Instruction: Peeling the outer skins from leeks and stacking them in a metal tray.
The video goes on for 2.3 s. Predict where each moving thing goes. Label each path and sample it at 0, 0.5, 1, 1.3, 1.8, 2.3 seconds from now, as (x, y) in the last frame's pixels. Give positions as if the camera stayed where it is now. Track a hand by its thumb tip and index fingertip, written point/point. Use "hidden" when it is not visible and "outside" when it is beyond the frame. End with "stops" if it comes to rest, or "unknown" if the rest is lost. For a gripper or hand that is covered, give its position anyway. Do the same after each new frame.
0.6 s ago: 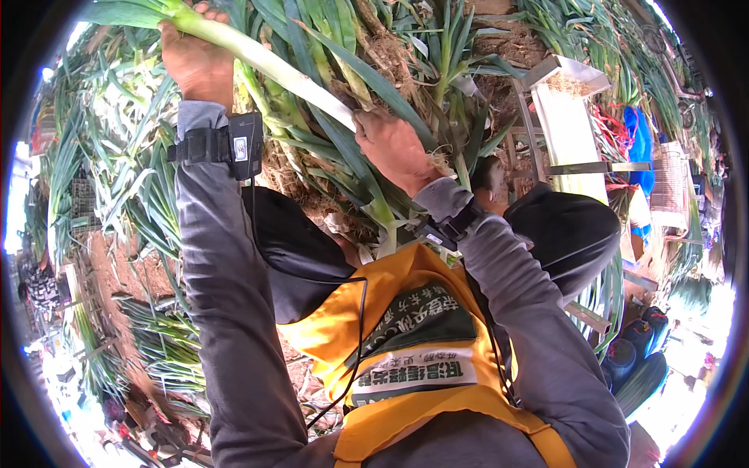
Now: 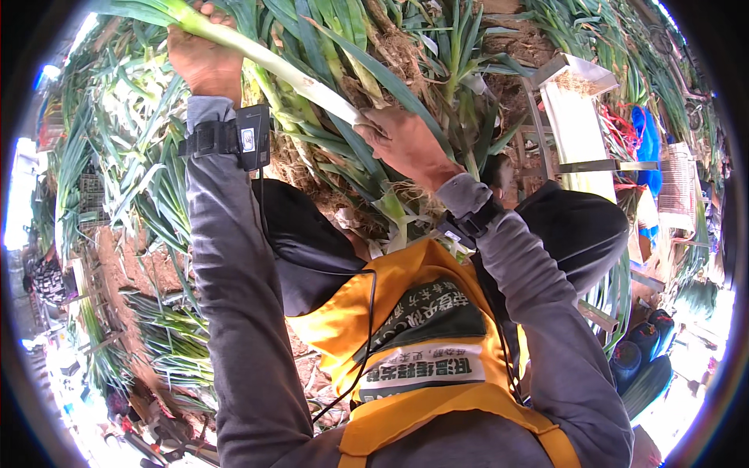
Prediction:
strip of white leek skin: hidden hidden (371, 95) (456, 145) hidden hidden
left hand: (171, 31)/(202, 10) (166, 33)/(194, 12) (169, 24)/(197, 1) (159, 33)/(177, 10) (166, 38)/(183, 23) (157, 48)/(181, 37)
right hand: (373, 125)/(373, 117) (367, 134)/(369, 124) (389, 126)/(389, 127) (464, 154)/(467, 156) (372, 128)/(378, 112) (367, 148)/(369, 142)

